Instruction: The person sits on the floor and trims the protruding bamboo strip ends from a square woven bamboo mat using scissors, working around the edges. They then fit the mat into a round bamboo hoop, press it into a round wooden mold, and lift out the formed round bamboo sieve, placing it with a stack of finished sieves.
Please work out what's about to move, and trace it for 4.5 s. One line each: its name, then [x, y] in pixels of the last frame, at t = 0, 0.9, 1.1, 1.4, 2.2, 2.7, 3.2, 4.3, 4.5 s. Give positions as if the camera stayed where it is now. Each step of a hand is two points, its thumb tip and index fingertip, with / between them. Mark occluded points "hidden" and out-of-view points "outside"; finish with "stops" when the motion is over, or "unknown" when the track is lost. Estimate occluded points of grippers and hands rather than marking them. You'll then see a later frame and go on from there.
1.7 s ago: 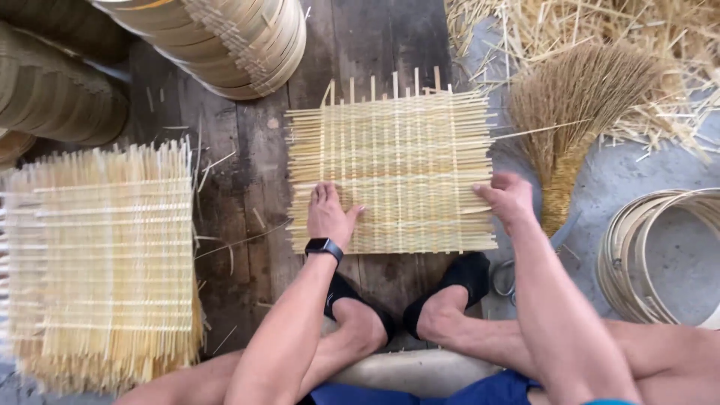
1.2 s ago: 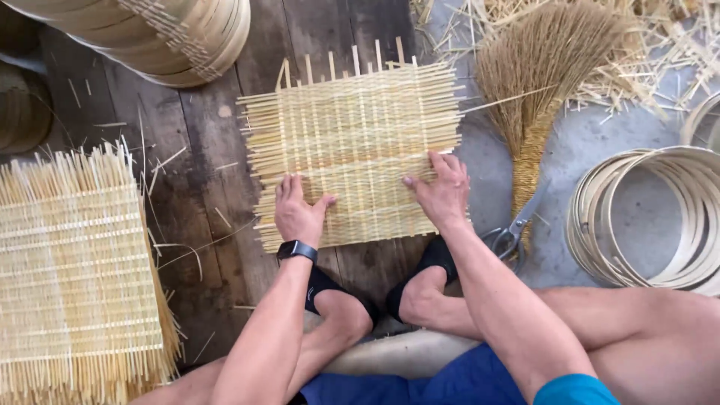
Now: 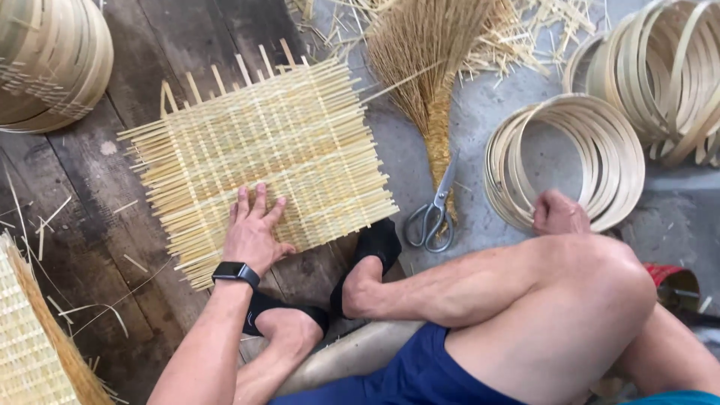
woven bamboo mat: [264, 169] [264, 169] [264, 169] [264, 169] [264, 169] [264, 169] [264, 169] [282, 173] [281, 164]
round bamboo hoop: [565, 163] [278, 117] [279, 148] [283, 186] [287, 196] [280, 184] [280, 184] [286, 177] [287, 170]
left hand: [295, 252]/[283, 198] [93, 165]/[146, 171] [127, 186]/[157, 207] [141, 199]/[162, 226] [165, 204]/[189, 209] [203, 218]/[194, 201] [212, 221]/[205, 212] [252, 121]/[246, 102] [240, 97]/[245, 101]
right hand: [536, 206]/[535, 202] [427, 58]/[388, 94] [400, 66]/[397, 114] [371, 87]/[384, 125] [357, 113]/[354, 138] [353, 159]/[339, 136] [347, 158]/[348, 147] [289, 275]/[268, 232] [294, 267]/[267, 234]

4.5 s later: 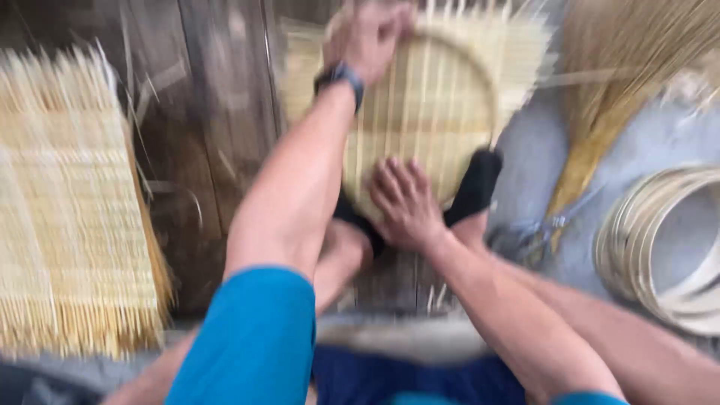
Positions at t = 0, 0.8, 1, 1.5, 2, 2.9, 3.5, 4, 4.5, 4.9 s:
woven bamboo mat: [419, 116] [406, 145] [405, 143] [398, 158] [404, 144] [428, 149] [411, 161] [435, 153] [447, 157] [434, 159]
round bamboo hoop: [419, 124] [405, 152] [404, 149] [401, 160] [400, 141] [413, 155] [405, 162] [425, 153] [431, 161] [421, 162]
round wooden mold: hidden hidden hidden hidden hidden [413, 155] [405, 162] [424, 151] [431, 161] [421, 162]
left hand: [403, 18]/[401, 25] [407, 47]/[399, 52] [401, 44]/[391, 58] [331, 78]/[333, 101] [351, 120]/[322, 103] [284, 108]/[317, 115] [320, 128]/[326, 127] [423, 169]/[383, 121] [414, 173]/[395, 123] [410, 168]/[392, 122]
right hand: [380, 226]/[371, 184] [469, 80]/[466, 81] [472, 72]/[464, 91] [378, 53]/[389, 81] [613, 165]/[620, 173] [563, 125]/[517, 121] [510, 152]/[497, 155] [431, 147]/[439, 94] [446, 154]/[468, 104] [588, 153]/[627, 141]

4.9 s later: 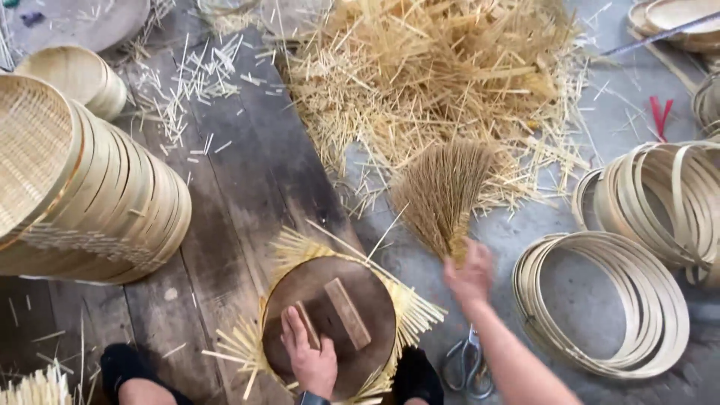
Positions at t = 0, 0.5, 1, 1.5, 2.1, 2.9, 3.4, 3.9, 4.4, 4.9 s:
woven bamboo mat: [328, 324] [328, 324] [329, 328] [334, 326] [316, 313] [311, 320] [312, 327] [304, 332] [295, 337] [299, 340]
round bamboo hoop: [328, 327] [328, 326] [329, 330] [334, 328] [317, 314] [312, 316] [313, 322] [311, 328] [305, 334] [310, 336]
round wooden mold: [328, 327] [329, 326] [330, 330] [334, 327] [317, 314] [312, 316] [313, 322] [311, 328] [305, 334] [310, 336]
straw hand broom: [450, 219] [520, 190] [509, 209] stops
metal scissors: [470, 360] [470, 360] [477, 356] [486, 355] [416, 304] [382, 276] [370, 271] [355, 270] [358, 278] [362, 274]
left hand: [325, 336]/[289, 309] [321, 336]/[287, 311] [323, 339]/[287, 312] [369, 318]/[338, 277] [350, 315]/[322, 284] [342, 334]/[325, 290] [334, 348]/[332, 299] [333, 354]/[337, 317] [354, 347]/[341, 335] [351, 364]/[341, 355]
right hand: [448, 259]/[464, 241] [493, 258]/[511, 249] [457, 353]/[484, 338] [481, 374]/[481, 368] [425, 325]/[440, 299] [408, 284]/[412, 272] [383, 273]/[394, 259] [385, 282]/[387, 259] [387, 289]/[386, 272] [392, 285]/[392, 266]

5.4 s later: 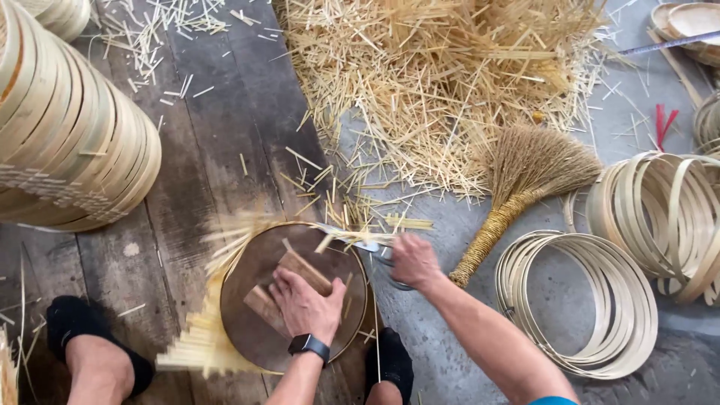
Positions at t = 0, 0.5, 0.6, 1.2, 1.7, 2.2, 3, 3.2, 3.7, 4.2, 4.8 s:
woven bamboo mat: [283, 298] [287, 290] [288, 291] [281, 284] [285, 282] [287, 282] [300, 292] [302, 292] [307, 296] hidden hidden
metal scissors: [377, 250] [383, 242] [365, 238] [368, 243] [371, 243] [367, 238] [374, 244] [364, 241] [366, 236] [371, 241] [376, 242]
left hand: [338, 279]/[278, 267] [344, 297]/[296, 257] [345, 302]/[299, 259] [321, 323]/[298, 268] [304, 326]/[308, 273] [302, 327]/[314, 281] [338, 326]/[328, 309] [345, 330]/[335, 309] [340, 332]/[332, 318] [322, 340]/[319, 332] [349, 308]/[301, 265]
right hand: [396, 262]/[403, 245] [398, 258]/[403, 241] [385, 254]/[391, 229] [393, 254]/[393, 245] [387, 252]/[393, 241] [383, 251]/[395, 236] [401, 255]/[400, 243] [383, 258]/[387, 227] [387, 248]/[392, 223] [397, 247]/[396, 229] [399, 251]/[405, 239]

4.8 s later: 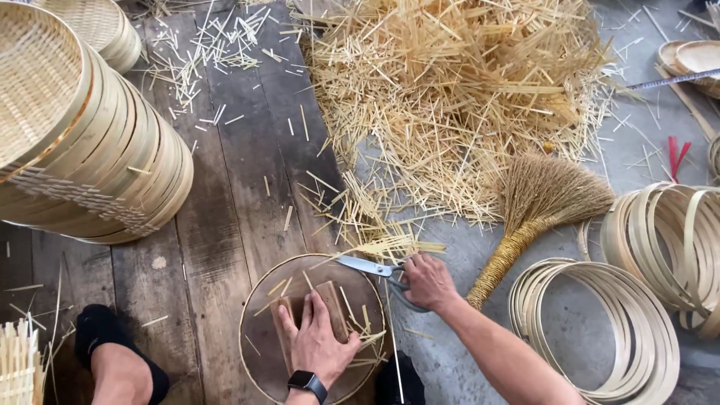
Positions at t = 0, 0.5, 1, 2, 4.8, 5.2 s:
round bamboo hoop: [313, 331] [312, 334] [313, 331] [315, 337] [306, 316] [291, 318]
metal scissors: [382, 271] [375, 274] [438, 247] [428, 259] stops
left hand: [355, 335]/[309, 290] [356, 360]/[319, 292] [353, 348]/[327, 293] [341, 267]/[330, 264] [306, 373]/[299, 359] [264, 367]/[249, 346]
right hand: [405, 281]/[411, 269] [386, 285]/[397, 261] [433, 265]/[454, 265] [378, 311]/[382, 312] [372, 329]/[370, 325] [362, 331]/[371, 312]

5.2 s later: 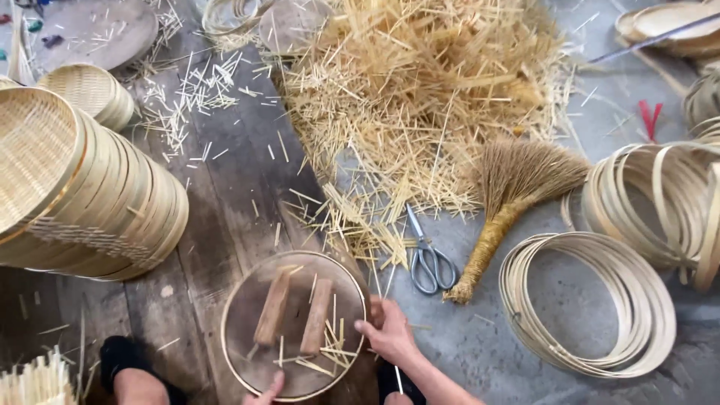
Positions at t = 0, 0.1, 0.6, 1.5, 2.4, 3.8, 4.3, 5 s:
woven bamboo mat: hidden hidden [324, 252] [243, 285] [276, 264] outside outside hidden
round bamboo hoop: [294, 326] [287, 316] [327, 256] [243, 285] [276, 264] outside outside hidden
round wooden mold: [294, 326] [288, 316] [307, 296] [289, 325] [232, 343] [232, 343] [232, 343] hidden
woven bamboo mat: [34, 382] [34, 382] [34, 382] [34, 382] [34, 382] [34, 382] outside [295, 306]
left hand: [277, 377]/[262, 359] [272, 367]/[256, 352] [305, 298]/[286, 268] [130, 277]/[151, 287] [291, 352]/[291, 323] outside outside [288, 400]/[299, 369]
right hand: [356, 329]/[366, 311] [338, 325]/[352, 294] [338, 285]/[328, 283] [358, 335]/[340, 337] [359, 347]/[354, 347] [370, 342]/[368, 339] [355, 325]/[356, 329] [372, 284]/[366, 283]

